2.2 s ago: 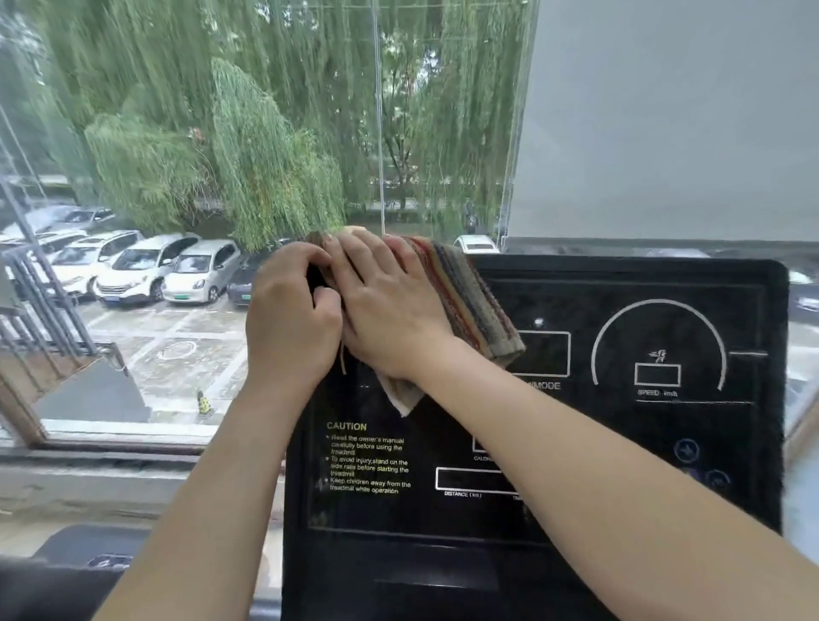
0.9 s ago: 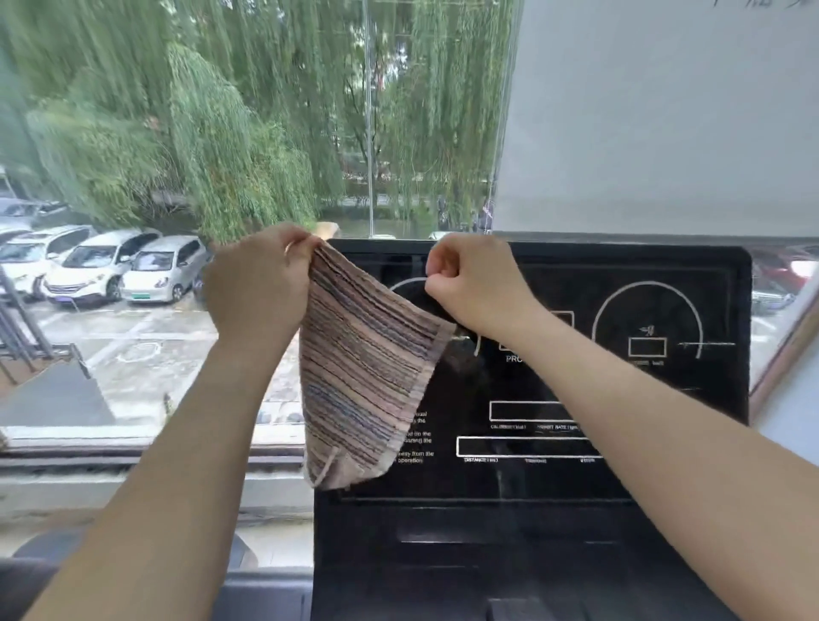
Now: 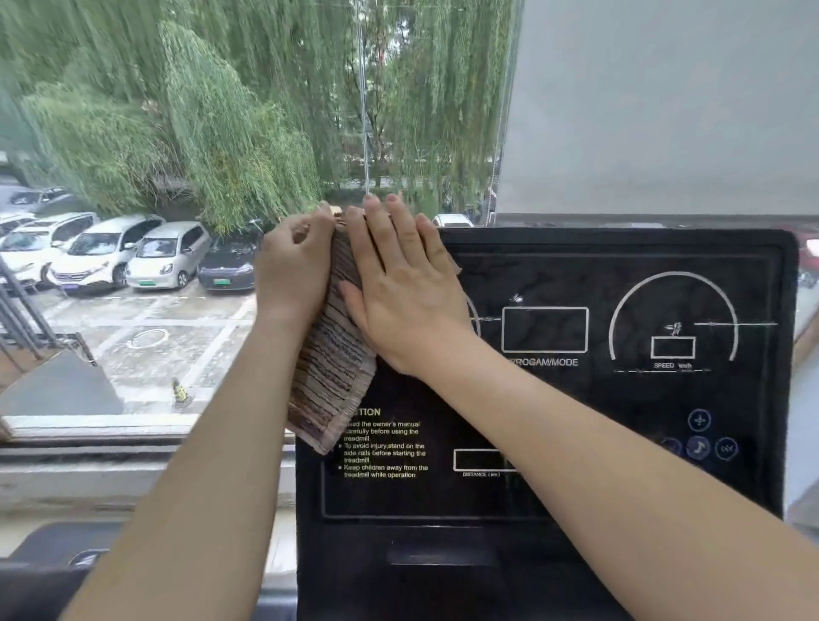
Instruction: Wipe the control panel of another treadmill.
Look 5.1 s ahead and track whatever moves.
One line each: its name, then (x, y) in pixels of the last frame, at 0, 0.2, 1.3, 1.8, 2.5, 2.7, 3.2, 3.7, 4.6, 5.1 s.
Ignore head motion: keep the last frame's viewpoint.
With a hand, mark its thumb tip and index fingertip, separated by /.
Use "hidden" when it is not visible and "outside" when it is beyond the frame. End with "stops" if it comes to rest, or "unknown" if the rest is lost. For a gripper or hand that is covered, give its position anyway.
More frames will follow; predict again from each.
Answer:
striped cleaning cloth: (346, 330) (337, 355) outside outside outside outside outside outside outside outside
left hand: (329, 203)/(337, 240) (310, 237)/(302, 232) (329, 585)/(287, 548) outside outside outside outside outside outside outside
right hand: (344, 276)/(360, 207) (335, 334)/(341, 266) outside/(352, 581) outside outside outside outside outside outside outside

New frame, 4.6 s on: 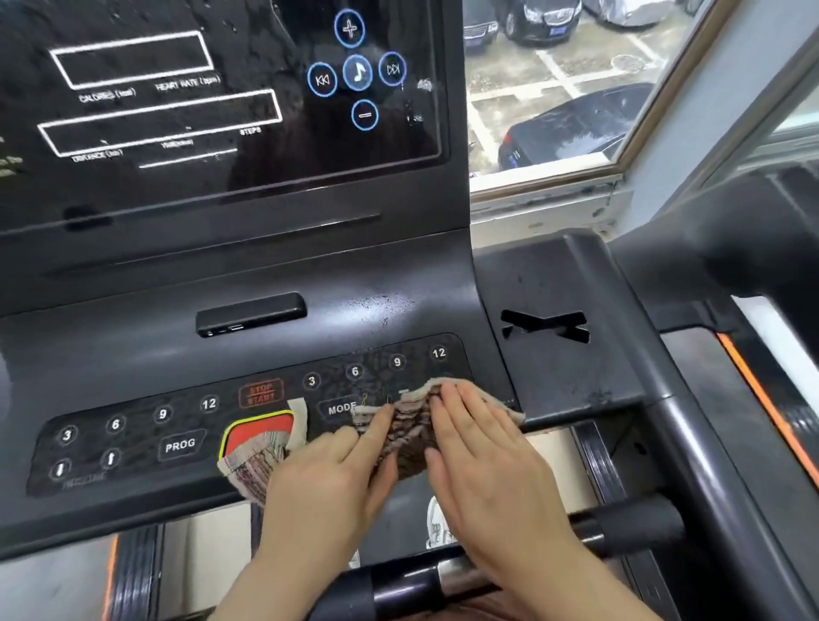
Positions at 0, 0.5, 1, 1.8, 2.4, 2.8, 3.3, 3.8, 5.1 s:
striped cleaning cloth: (403, 435) (376, 426) (344, 440) (276, 461) (218, 485) (192, 509) (148, 524) (49, 517) (83, 471)
left hand: (389, 447)/(384, 414) (359, 444)/(362, 395) (323, 445)/(321, 418) (258, 480)/(264, 451) (176, 481)/(176, 441) (156, 514)/(165, 464) (110, 533)/(83, 492) (10, 551)/outside outside/(10, 418)
right hand: (432, 441)/(440, 401) (389, 402)/(401, 364) (358, 427)/(363, 385) (290, 471)/(287, 424) (225, 460)/(235, 414) (194, 483)/(196, 438) (167, 499)/(166, 456) (59, 491)/(64, 455) (124, 403)/(123, 407)

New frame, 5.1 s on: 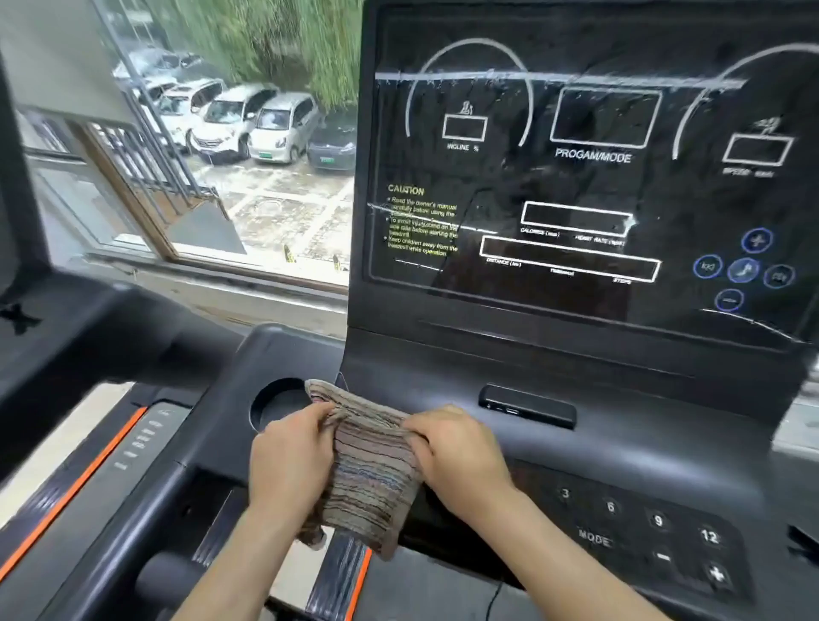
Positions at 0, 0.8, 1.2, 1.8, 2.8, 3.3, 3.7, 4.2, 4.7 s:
striped cleaning cloth: (365, 467) (580, 282) (514, 184) outside (769, 330) outside (766, 42) (526, 41) (453, 87)
left hand: (327, 415)/(336, 401) (526, 248)/(531, 211) (497, 156)/(481, 109) outside outside outside/(776, 6) outside outside/(484, 13) (436, 64)/(403, 5)
right hand: (412, 430)/(404, 431) (632, 274)/(628, 240) (510, 221)/(540, 149) outside (779, 368)/(817, 333) outside (784, 13)/outside (527, 21)/outside (459, 130)/(469, 45)

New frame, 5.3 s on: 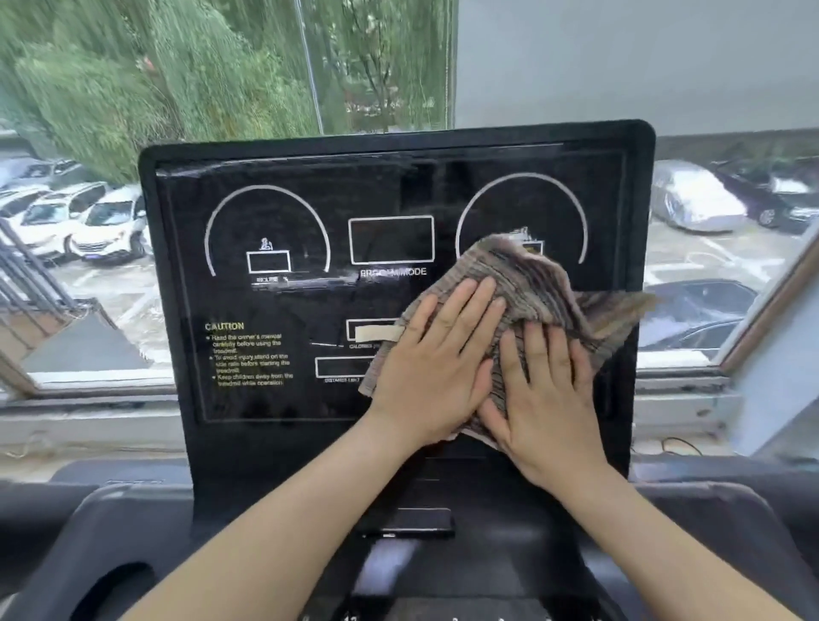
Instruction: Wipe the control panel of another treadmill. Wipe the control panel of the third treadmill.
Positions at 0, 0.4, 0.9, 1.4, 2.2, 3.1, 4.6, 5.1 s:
striped cleaning cloth: (505, 327) (466, 439) (306, 289) (264, 516) outside outside outside hidden
left hand: (484, 360)/(490, 300) (407, 466)/(413, 418) (264, 249)/(248, 194) (220, 528)/(237, 482) outside outside outside unknown
right hand: (486, 388)/(514, 334) (463, 497)/(471, 445) (302, 237)/(331, 218) (250, 490)/(251, 476) outside outside outside unknown

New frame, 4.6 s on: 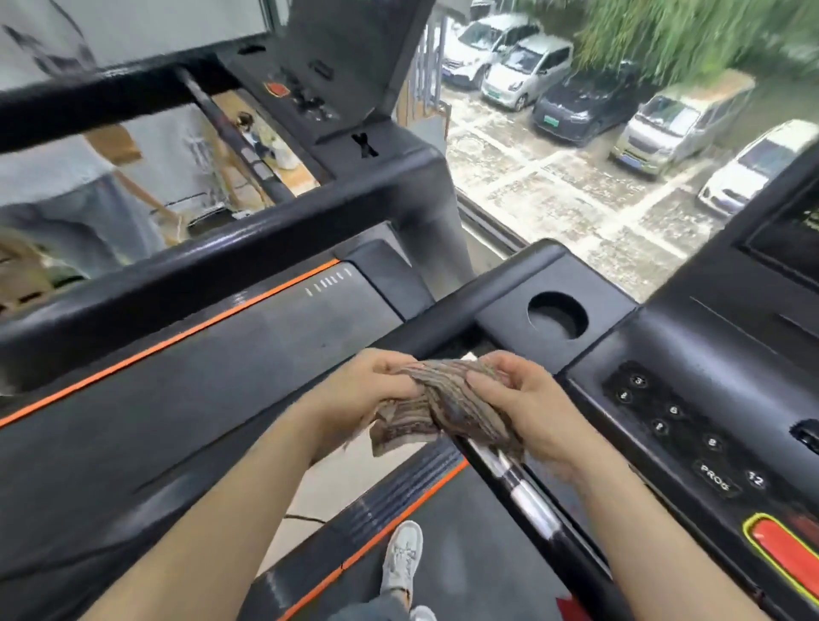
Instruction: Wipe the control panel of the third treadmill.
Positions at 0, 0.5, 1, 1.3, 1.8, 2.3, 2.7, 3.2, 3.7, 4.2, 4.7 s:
striped cleaning cloth: (439, 401) outside outside outside outside outside (46, 126) (109, 81) (208, 65) (255, 91) (256, 57)
left hand: (418, 394)/(430, 397) (20, 584)/(49, 609) outside outside outside outside (20, 90)/(28, 94) (90, 49)/(99, 42) (183, 43)/(185, 14) (248, 77)/(248, 61) (239, 47)/(242, 46)
right hand: (459, 377)/(461, 383) (208, 609)/(204, 601) outside outside outside (48, 176)/(35, 189) (97, 131)/(97, 113) (146, 86)/(146, 67) (255, 71)/(254, 50) (248, 83)/(277, 91) (246, 51)/(254, 42)

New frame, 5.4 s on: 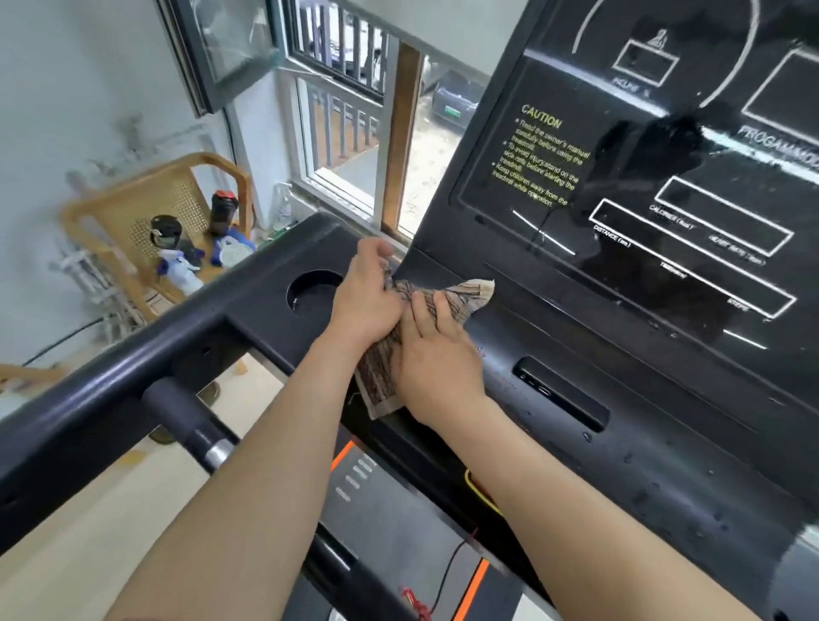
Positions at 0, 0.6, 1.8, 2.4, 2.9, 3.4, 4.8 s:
striped cleaning cloth: (403, 330) (391, 412) (668, 545) (679, 611) (604, 459) (525, 380) (535, 447)
left hand: (392, 288)/(395, 250) (352, 373)/(350, 331) (665, 584)/(633, 492) outside/(645, 573) (586, 484)/(590, 427) (504, 396)/(512, 357) (501, 419)/(503, 375)
right hand: (396, 340)/(408, 294) (425, 453)/(405, 407) (687, 579)/(659, 523) outside (614, 497)/(609, 460) (543, 412)/(530, 364) (556, 479)/(553, 425)

